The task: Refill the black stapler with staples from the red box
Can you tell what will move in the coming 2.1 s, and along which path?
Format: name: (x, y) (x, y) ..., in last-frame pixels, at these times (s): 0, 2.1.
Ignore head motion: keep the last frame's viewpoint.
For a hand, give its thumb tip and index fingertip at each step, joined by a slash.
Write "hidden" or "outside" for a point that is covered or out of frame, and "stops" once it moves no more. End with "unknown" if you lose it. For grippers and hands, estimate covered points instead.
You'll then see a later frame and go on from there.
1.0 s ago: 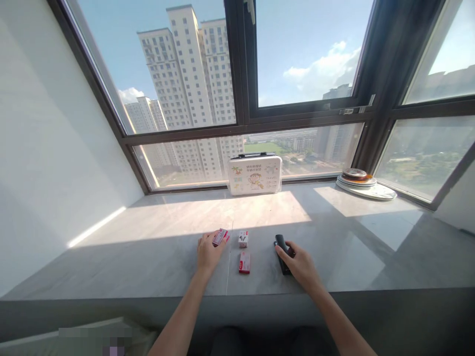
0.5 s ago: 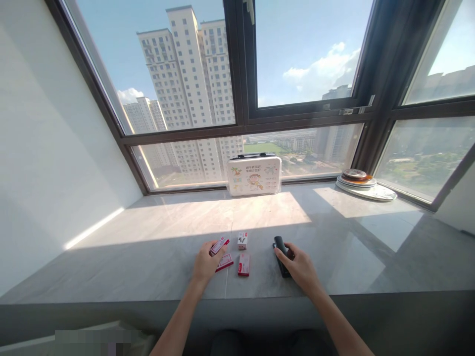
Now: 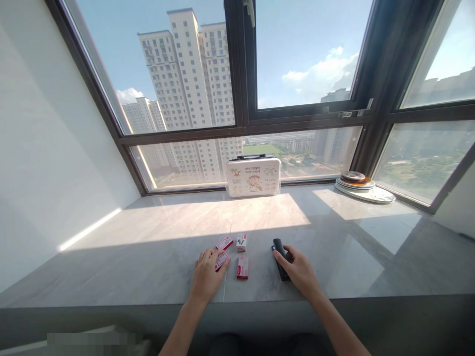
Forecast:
black stapler: (281, 258) (257, 256)
right hand: (278, 252)/(280, 250) (253, 257)/(254, 245)

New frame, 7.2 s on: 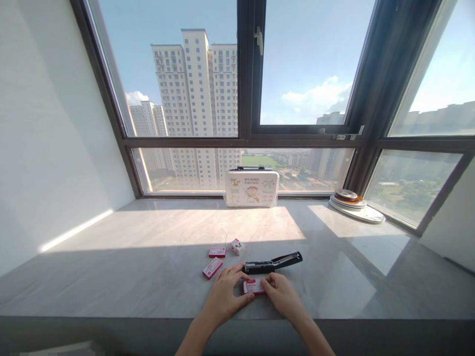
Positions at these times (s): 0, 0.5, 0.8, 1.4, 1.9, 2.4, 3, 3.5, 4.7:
black stapler: (272, 264) (272, 264) (272, 264) (272, 264) (272, 264) (258, 262) stops
red staple box: (254, 286) (253, 284) (251, 282) (256, 282) (255, 281) (257, 280) (223, 276) (212, 271) (228, 278)
left hand: (252, 296)/(250, 282) (248, 292)/(248, 278) (247, 292)/(247, 279) (241, 279)/(237, 286) (248, 276)/(250, 278) (250, 276)/(252, 273) (224, 280)/(223, 276) (214, 269)/(212, 262) (230, 274)/(227, 250)
right hand: (262, 279)/(266, 289) (259, 265)/(258, 267) (248, 263)/(247, 265) (269, 272)/(273, 284) (277, 270)/(285, 282) (252, 258)/(259, 255) (254, 263)/(259, 259) stops

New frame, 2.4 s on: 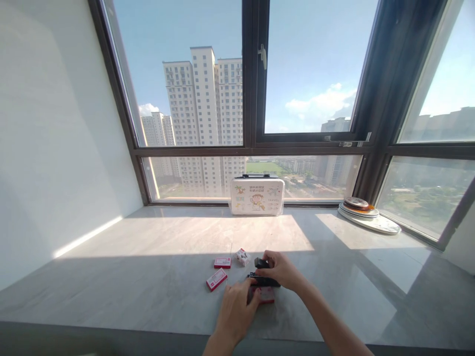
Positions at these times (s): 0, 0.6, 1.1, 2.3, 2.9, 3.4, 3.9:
black stapler: (264, 274) (262, 273) (262, 274) (262, 274) (274, 279) (252, 278) (213, 277)
red staple box: (264, 295) (228, 289) (217, 282) (234, 291) hidden hidden hidden
red staple box: (222, 263) (222, 263) (222, 263) hidden hidden (230, 263) (204, 266)
small white box: (242, 256) (242, 256) (242, 256) (242, 256) (241, 256) (241, 263) (208, 265)
left hand: (257, 290)/(258, 286) (230, 292)/(229, 289) (219, 281)/(218, 274) (236, 286)/(232, 261) (250, 271)/(243, 251) (241, 277)/(243, 267) (202, 275)/(208, 268)
right hand: (258, 270)/(266, 266) (261, 275)/(265, 271) (261, 276)/(266, 270) (261, 277)/(265, 271) (266, 265)/(270, 276) (251, 268)/(246, 268) (213, 271)/(211, 268)

